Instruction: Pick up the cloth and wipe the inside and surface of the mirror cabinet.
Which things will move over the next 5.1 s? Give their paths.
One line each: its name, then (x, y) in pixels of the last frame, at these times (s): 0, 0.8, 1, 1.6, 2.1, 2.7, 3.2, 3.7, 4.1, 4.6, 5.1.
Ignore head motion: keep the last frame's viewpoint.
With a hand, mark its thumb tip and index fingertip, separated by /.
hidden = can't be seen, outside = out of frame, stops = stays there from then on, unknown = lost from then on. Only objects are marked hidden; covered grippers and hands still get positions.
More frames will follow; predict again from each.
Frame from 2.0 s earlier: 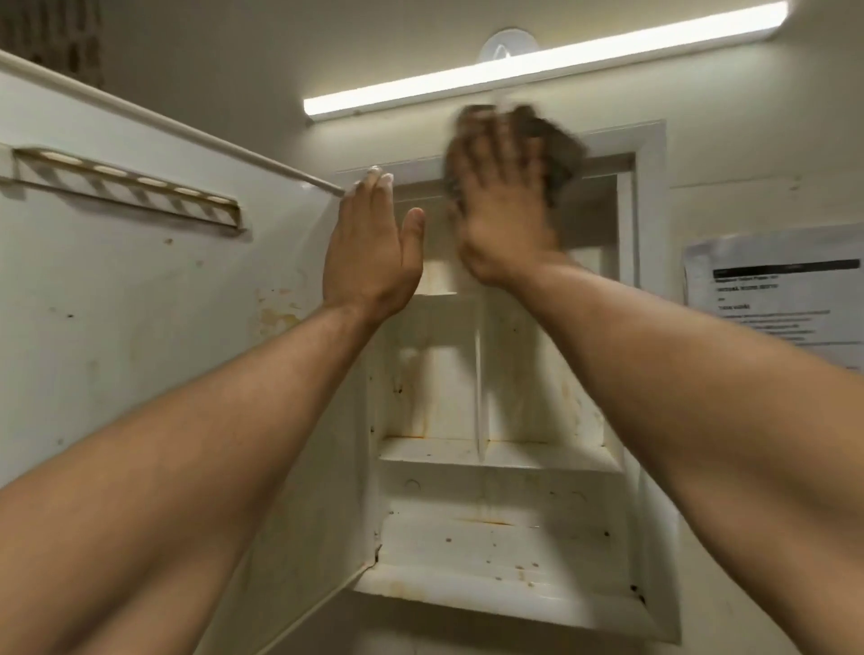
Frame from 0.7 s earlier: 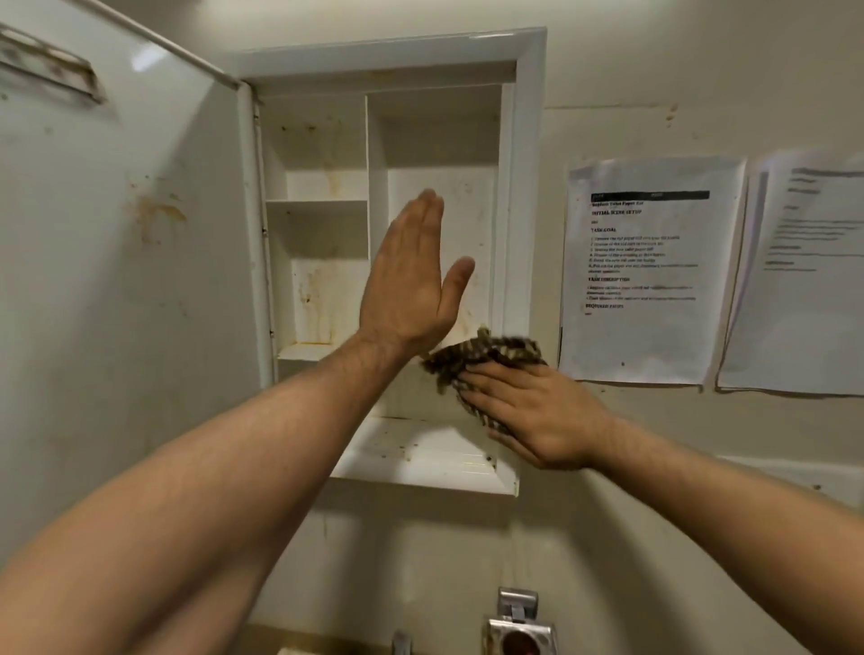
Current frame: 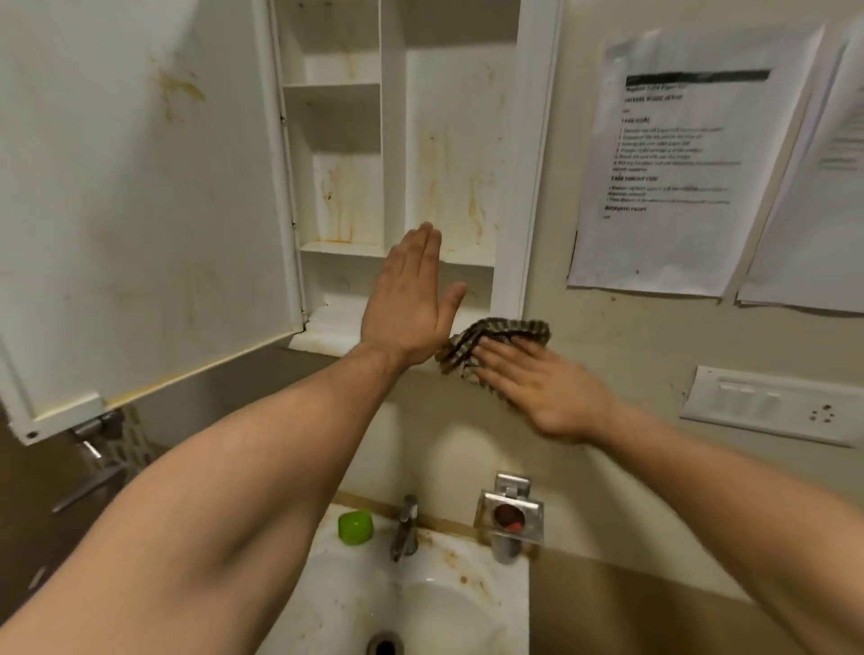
green checked cloth: (489, 346) (360, 329) (351, 340) (445, 314) (386, 308) (402, 340) (340, 321) (433, 346) (467, 276) (336, 275) (417, 298)
left hand: (459, 280)/(432, 233) (349, 315)/(334, 269) (347, 305)/(338, 256) (344, 305)/(340, 286) (361, 301)/(365, 285) (366, 317)/(373, 301) (332, 293)/(337, 275) (360, 299)/(367, 286) (352, 274)/(355, 258) (351, 280)/(366, 268) (357, 296)/(362, 274)
right hand: (503, 389)/(483, 353) (324, 379)/(322, 336) (312, 373)/(315, 363) (407, 322)/(437, 325) (353, 335)/(358, 323) (398, 383)/(382, 345) (298, 360)/(305, 336) (412, 365)/(424, 347) (457, 283)/(481, 287) (359, 301)/(361, 298) (418, 309)/(420, 304)

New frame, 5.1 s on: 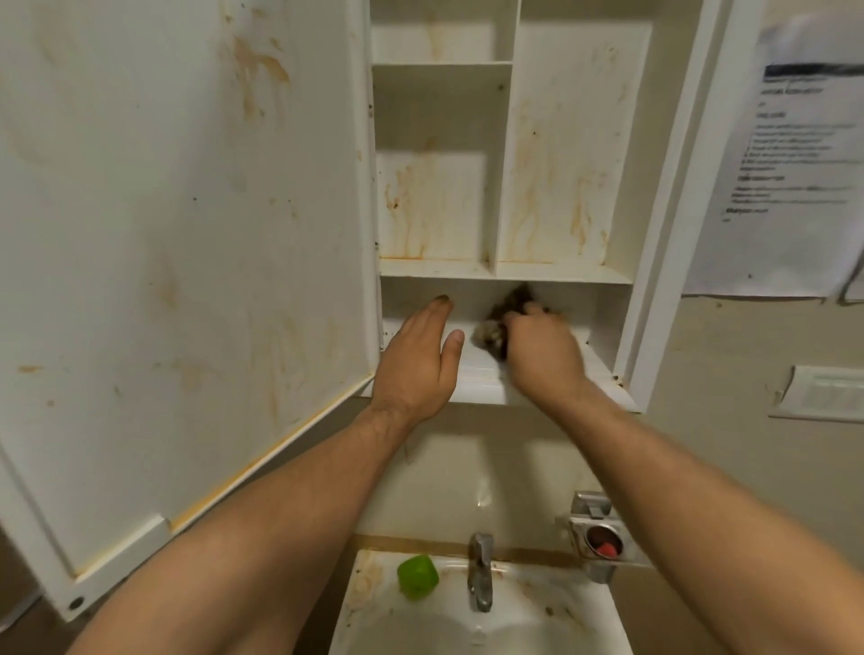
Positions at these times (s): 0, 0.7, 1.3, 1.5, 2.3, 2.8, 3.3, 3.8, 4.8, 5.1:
green checked cloth: (508, 321) (559, 230) (634, 97) outside outside outside (571, 4) (597, 72) (567, 135) (549, 257)
left hand: (455, 328)/(446, 298) (463, 313)/(453, 293) (581, 156)/(557, 88) (566, 73)/outside (524, 86)/(505, 24) (478, 83)/(455, 43) (530, 107)/(529, 49) (518, 142)/(527, 66) (508, 155)/(510, 81) (504, 149)/(513, 69)
right hand: (514, 335)/(508, 327) (435, 333)/(423, 336) (627, 111)/(621, 72) outside outside outside (517, 63)/outside (566, 93)/(575, 40) (587, 123)/(585, 105) (568, 237)/(574, 237)

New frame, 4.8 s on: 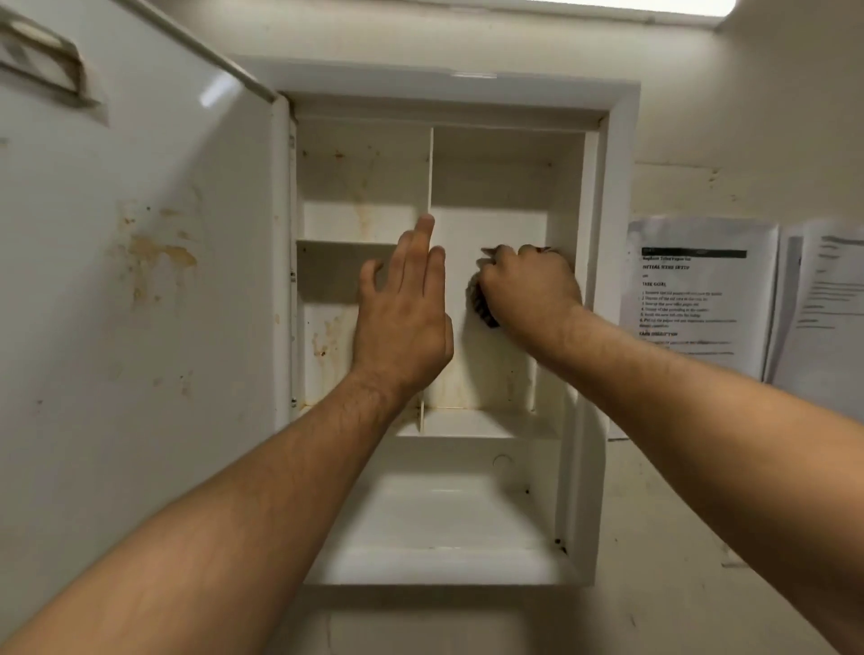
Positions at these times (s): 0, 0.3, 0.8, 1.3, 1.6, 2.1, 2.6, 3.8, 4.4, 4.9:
green checked cloth: (486, 294) (479, 407) (444, 399) (453, 396) (437, 378) (442, 393) (467, 411) (487, 407) (493, 293) (353, 198)
left hand: (430, 315)/(429, 253) (426, 311)/(430, 246) (430, 312)/(427, 241) (432, 356)/(427, 292) (425, 356)/(426, 303) (399, 354)/(403, 299) (401, 348)/(404, 297) (393, 403)/(382, 353) (391, 389)/(381, 340) (356, 367)/(339, 309)
right hand: (502, 287)/(500, 271) (496, 386)/(501, 387) (443, 382)/(441, 380) (468, 400)/(464, 399) (442, 378)/(437, 380) (455, 382)/(443, 379) (477, 384)/(482, 391) (498, 396)/(507, 391) (511, 281)/(487, 265) (384, 208)/(372, 188)

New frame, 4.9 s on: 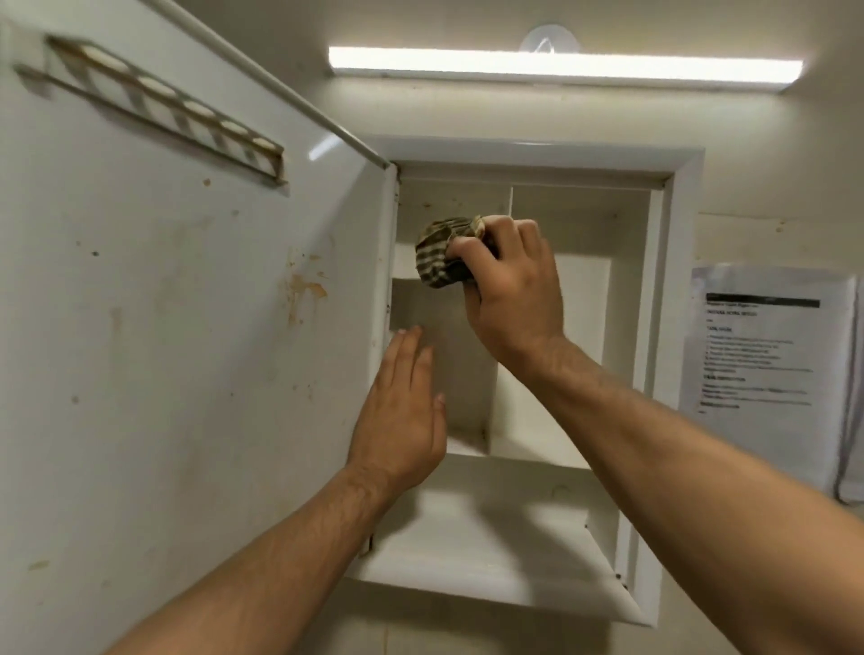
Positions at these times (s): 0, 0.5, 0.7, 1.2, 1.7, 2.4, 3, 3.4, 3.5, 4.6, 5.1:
green checked cloth: (448, 251) (408, 230) (415, 231) (414, 233) (404, 229) (473, 269) (489, 219) (415, 263) (470, 273) (438, 309) (422, 309)
left hand: (436, 391)/(424, 340) (423, 314)/(421, 257) (421, 317)/(421, 252) (421, 319)/(420, 254) (422, 319)/(418, 249) (413, 344)/(423, 264) (415, 330)/(424, 289) (414, 332)/(419, 287) (412, 331)/(419, 295) (430, 332)/(426, 299) (428, 370)/(430, 347)
right hand: (473, 259)/(464, 243) (424, 226)/(420, 230) (423, 249)/(417, 215) (422, 229)/(423, 220) (418, 236)/(422, 242) (469, 254)/(475, 253) (460, 272)/(463, 264) (431, 264)/(427, 274) (457, 255)/(459, 261) (452, 340)/(453, 307) (445, 330)/(443, 325)

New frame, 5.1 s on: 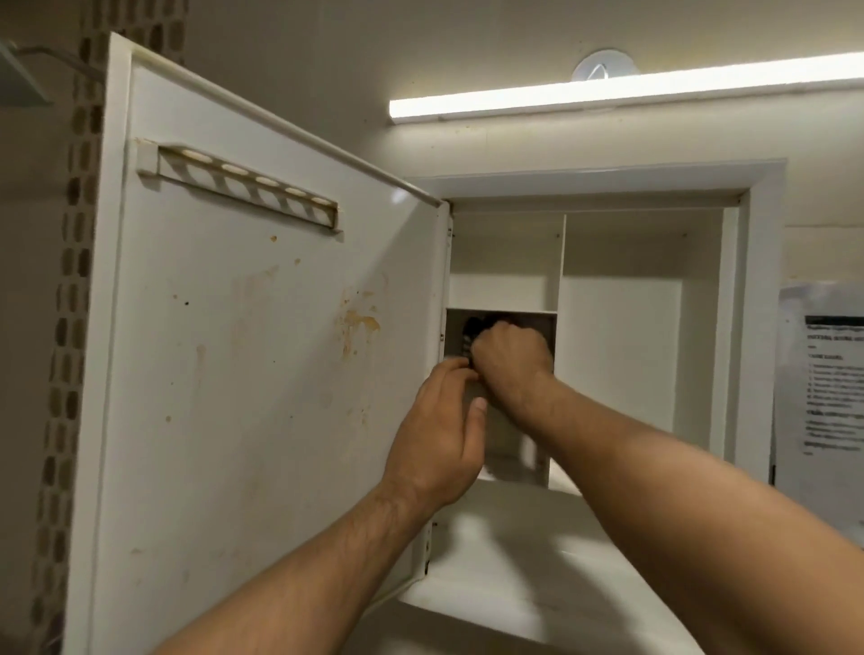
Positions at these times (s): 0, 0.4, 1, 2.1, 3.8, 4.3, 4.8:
green checked cloth: (477, 332) (481, 467) (481, 419) (531, 411) hidden (601, 560) (628, 645)
left hand: (480, 395)/(482, 371) (461, 411)/(464, 387) (455, 430)/(465, 384) (439, 432)/(462, 385) unknown
right hand: (500, 353)/(498, 348) (468, 459)/(473, 456) (478, 413)/(493, 393) (501, 456)/(500, 447) unknown

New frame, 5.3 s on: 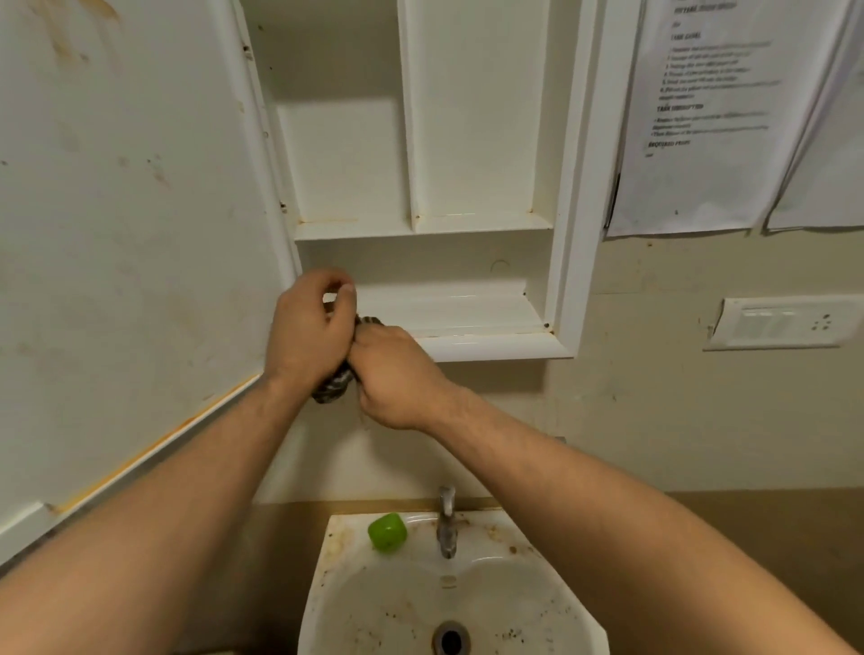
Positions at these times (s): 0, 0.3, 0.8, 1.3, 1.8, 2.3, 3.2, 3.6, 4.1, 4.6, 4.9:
green checked cloth: (343, 365) (454, 289) (472, 298) (508, 345) (477, 285) (512, 361) (530, 341) (448, 355) (369, 352) (342, 316) (242, 149)
left hand: (342, 283)/(349, 279) (395, 295)/(391, 275) (419, 318)/(406, 290) (418, 314)/(405, 288) (418, 327)/(407, 298) (416, 329)/(405, 304) (371, 338)/(363, 313) (375, 338)/(368, 319) (317, 346)/(316, 316) (299, 321)/(295, 288) (206, 189)/(186, 121)
right hand: (363, 379)/(346, 358) (442, 304)/(451, 285) (466, 297)/(490, 294) (524, 336)/(523, 326) (498, 296)/(503, 301) (522, 391)/(525, 388) (559, 362)/(543, 328) (475, 374)/(452, 339) (366, 383)/(359, 354) (359, 330)/(349, 268) (249, 204)/(242, 106)

